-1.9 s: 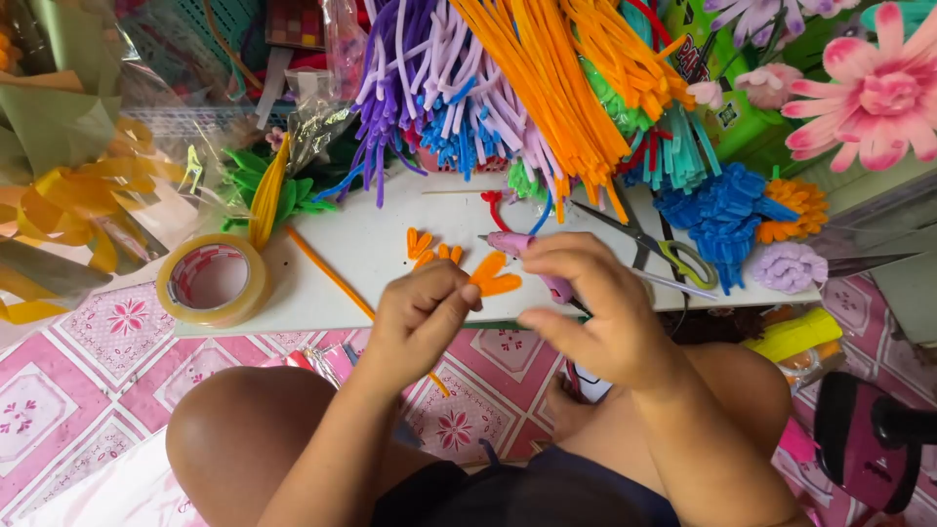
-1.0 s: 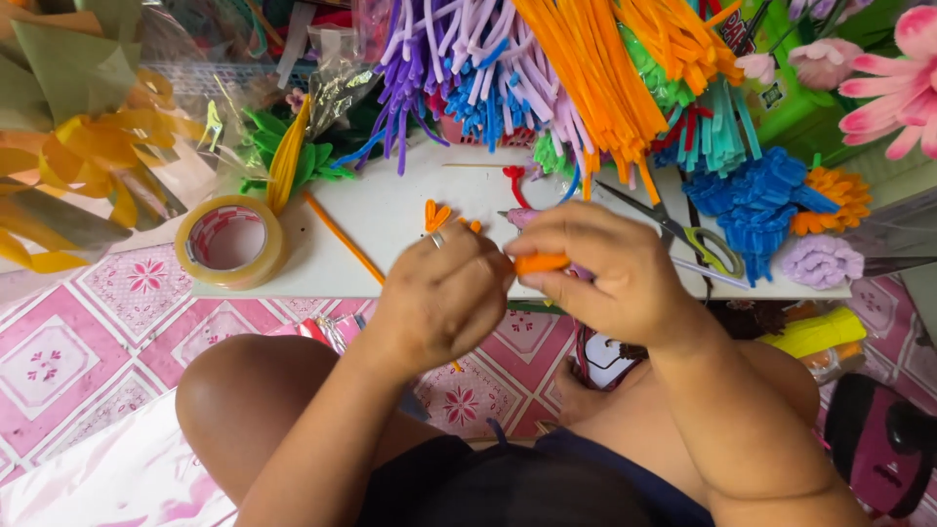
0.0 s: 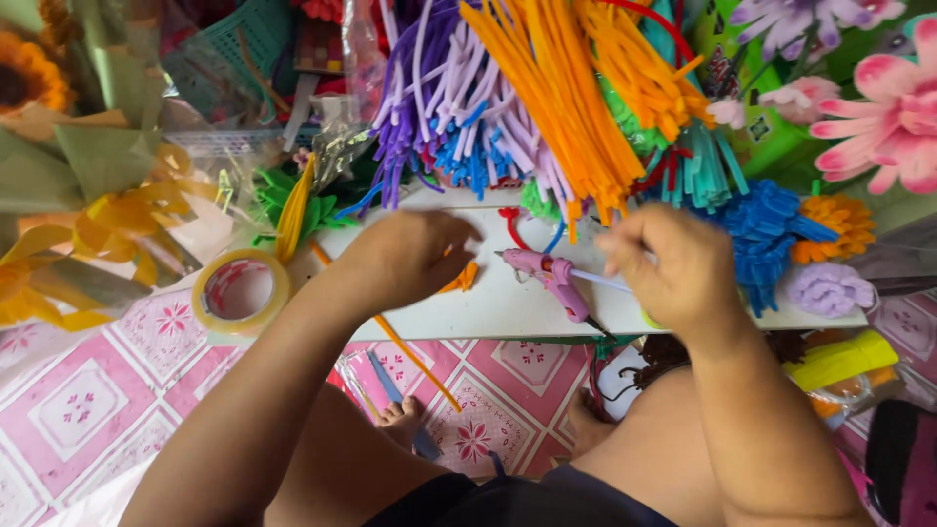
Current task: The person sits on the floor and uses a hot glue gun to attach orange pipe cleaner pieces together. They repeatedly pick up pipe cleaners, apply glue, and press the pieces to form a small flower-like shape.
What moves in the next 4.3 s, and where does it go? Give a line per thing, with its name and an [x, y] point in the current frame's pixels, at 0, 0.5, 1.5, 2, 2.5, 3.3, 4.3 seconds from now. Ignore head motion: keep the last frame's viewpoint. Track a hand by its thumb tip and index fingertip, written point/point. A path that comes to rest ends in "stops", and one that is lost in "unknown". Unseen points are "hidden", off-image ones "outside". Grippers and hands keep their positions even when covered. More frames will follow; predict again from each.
orange pipe cleaner: hidden [583, 157] [527, 129] [521, 173] [529, 86] [511, 178] [487, 231]
left hand: [469, 252]/[465, 245] [555, 131]/[563, 133] [481, 107]/[497, 108] [325, 157]/[345, 140] [368, 195]/[371, 190] [507, 277]/[504, 277] [533, 313]/[530, 297]
right hand: [600, 236]/[605, 248] [604, 186]/[609, 168] [672, 165]/[657, 149] [702, 216]/[683, 208] [685, 235]/[673, 217] [531, 301]/[532, 298] [536, 327]/[531, 351]

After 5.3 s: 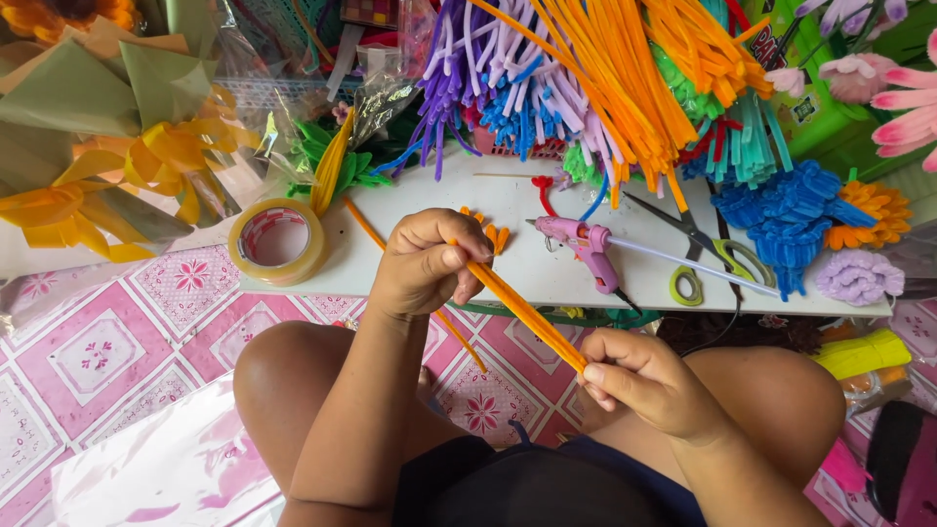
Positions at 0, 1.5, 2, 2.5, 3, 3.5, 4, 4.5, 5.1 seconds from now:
pink hot glue gun: [584, 240] [658, 263] [656, 274] [653, 270] [607, 239] [560, 220] stops
orange pipe cleaner: [524, 312] [497, 289] [506, 298] [505, 299] [494, 291] [481, 281] [515, 317] stops
left hand: [459, 255]/[481, 252] [528, 257]/[547, 281] [539, 269]/[556, 299] [543, 273]/[557, 303] [519, 262]/[540, 290] [508, 250]/[523, 275] [549, 293]/[555, 325] [549, 300]/[557, 335] [550, 293]/[552, 292]
right hand: [587, 369]/[597, 391] [622, 283]/[623, 263] [669, 306]/[640, 286] [667, 304]/[640, 293] [591, 279]/[603, 271] [566, 282]/[596, 250] [575, 284]/[562, 255] [564, 292]/[557, 278] [554, 280]/[554, 282]

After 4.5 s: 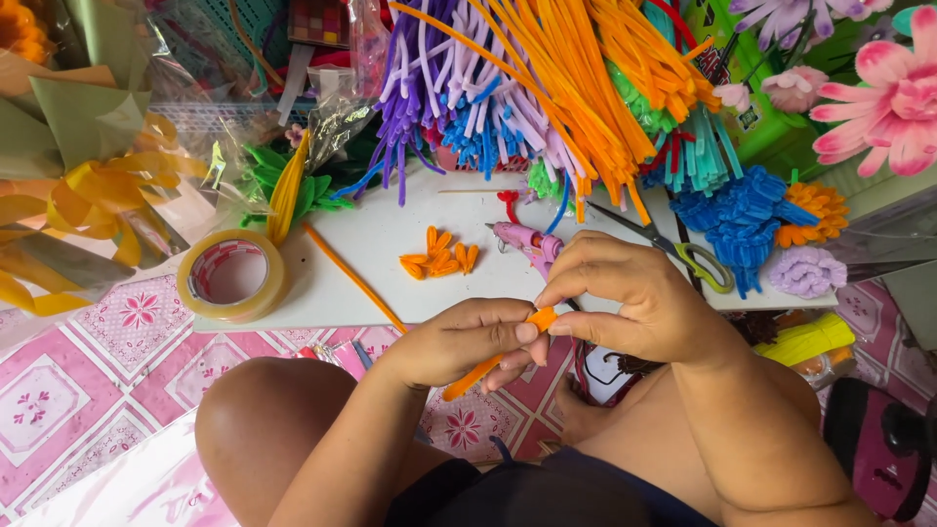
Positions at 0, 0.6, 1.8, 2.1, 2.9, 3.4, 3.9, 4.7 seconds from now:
pink hot glue gun: [539, 247] [539, 247] [607, 309] [589, 316] [529, 247] [529, 235] stops
orange pipe cleaner: [496, 356] [498, 353] [468, 321] [468, 326] [455, 304] [478, 295] [472, 296] [475, 281]
left hand: [533, 327]/[543, 363] [533, 320]/[535, 318] [480, 281]/[480, 286] [482, 285]/[480, 289] [461, 259]/[459, 267] [459, 232]/[456, 243] [453, 233]/[454, 243] [463, 234]/[461, 246]
right hand: [548, 321]/[540, 307] [537, 309]/[537, 311] [587, 331]/[597, 307] [576, 336]/[594, 311] [520, 261]/[539, 247] [529, 370]/[525, 350] [501, 376]/[484, 377] [491, 343]/[479, 343]

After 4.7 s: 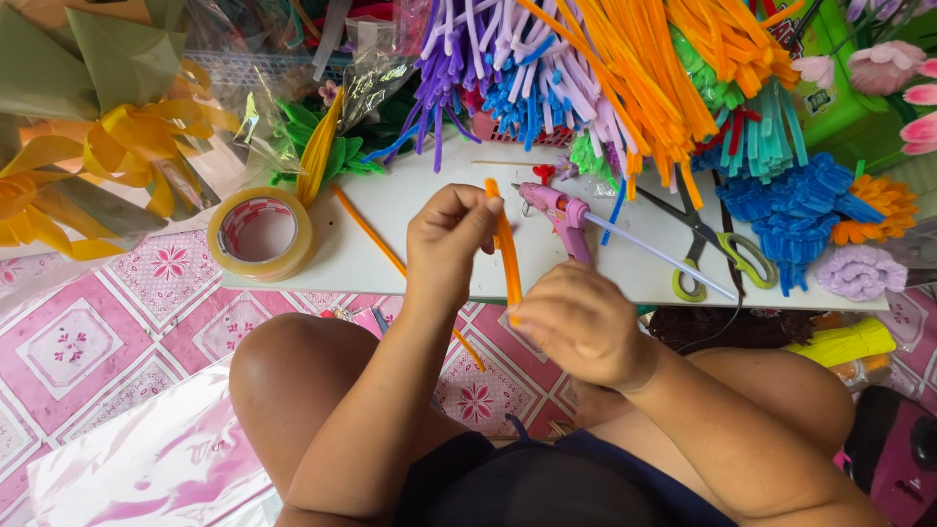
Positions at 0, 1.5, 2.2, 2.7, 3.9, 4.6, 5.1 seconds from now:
orange pipe cleaner: [507, 252] [559, 281] [554, 363] [552, 335] [574, 229] [611, 265] [619, 280]
left hand: [496, 202]/[492, 215] [570, 275]/[554, 269] [569, 344]/[565, 338] [573, 315]/[571, 310] [578, 271]/[574, 261] [587, 289]/[580, 291] [592, 294]/[587, 297]
right hand: [520, 316]/[508, 315] [568, 260]/[578, 256] [577, 330]/[573, 318] [579, 294]/[578, 296] [590, 269]/[579, 291] [600, 281]/[594, 242] [611, 280]/[607, 267]

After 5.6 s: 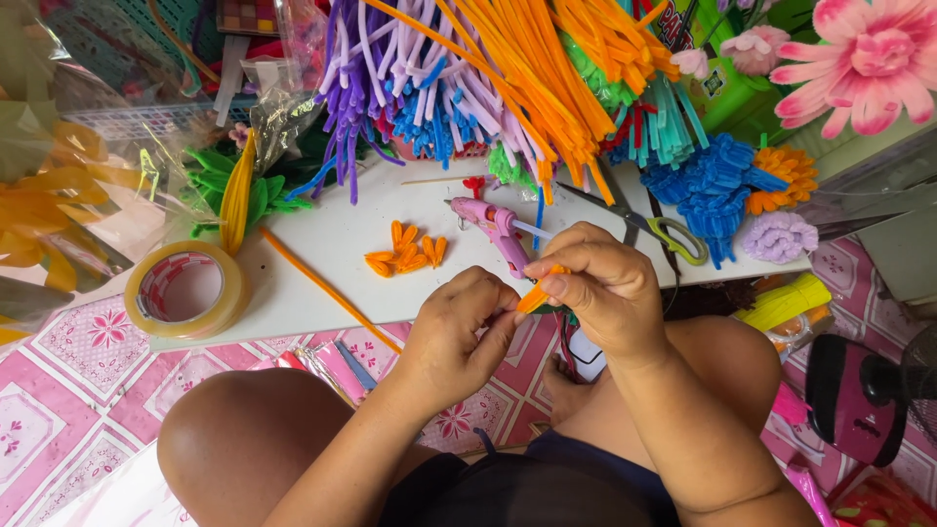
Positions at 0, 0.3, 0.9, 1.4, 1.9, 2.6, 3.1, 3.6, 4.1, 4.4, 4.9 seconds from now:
pink hot glue gun: [496, 224] [496, 224] [496, 224] [496, 224] [499, 221] [576, 315] [560, 326] [513, 241] [490, 228] stops
orange pipe cleaner: [542, 290] [502, 256] [495, 260] [478, 272] [413, 243] [431, 249] [427, 254] [418, 242] [442, 253] [481, 275] [476, 274]
left hand: [520, 309]/[515, 314] [508, 298]/[501, 306] [512, 300]/[502, 309] [504, 299]/[502, 292] [435, 262]/[434, 252] [446, 273]/[449, 268] [443, 279]/[449, 271] [437, 268]/[434, 267] [450, 279]/[440, 282] [473, 296]/[468, 294] [474, 292]/[469, 290]
right hand: [543, 275]/[535, 271] [537, 253]/[523, 236] [516, 306]/[522, 321] [508, 318]/[520, 322] [487, 260]/[509, 222] [574, 342]/[572, 307] [570, 346]/[573, 317] [518, 257]/[529, 242] [554, 305]/[566, 295] [500, 276]/[487, 255] [490, 253]/[481, 263]

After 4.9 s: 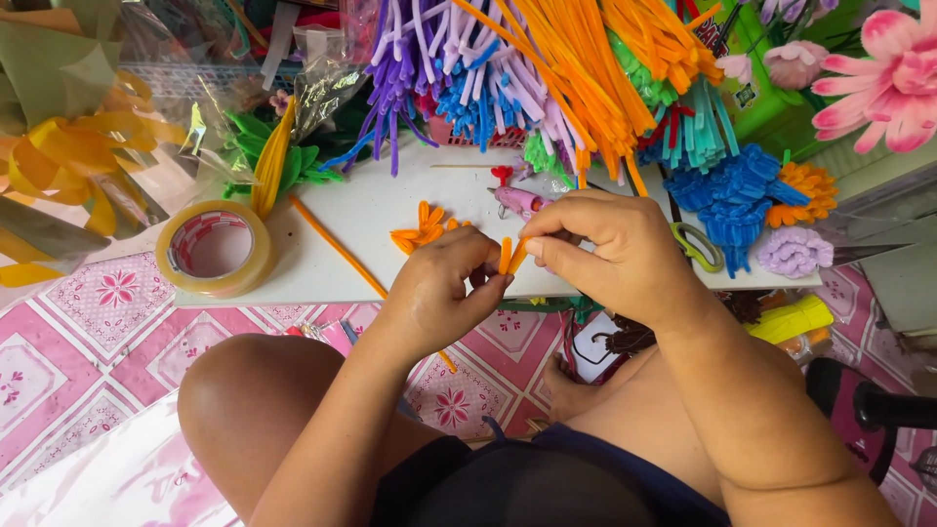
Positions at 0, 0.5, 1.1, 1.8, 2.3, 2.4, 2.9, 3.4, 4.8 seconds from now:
orange pipe cleaner: [511, 256] [500, 243] [480, 241] [482, 254] [455, 283] [453, 278] [488, 256] [536, 262] [567, 273]
left hand: [504, 276]/[500, 273] [490, 261]/[482, 267] [496, 259]/[490, 261] [517, 275]/[513, 265] [524, 310]/[519, 294] [509, 295]/[503, 281] [520, 291]/[519, 264] [539, 298]/[529, 303] [541, 302]/[540, 307]
right hand: [531, 235]/[522, 244] [557, 243]/[551, 237] [509, 271]/[512, 268] [511, 282]/[507, 284] [508, 306]/[524, 326] [514, 295]/[516, 308] [537, 283]/[534, 303] [529, 301]/[541, 314] [572, 305]/[571, 270]

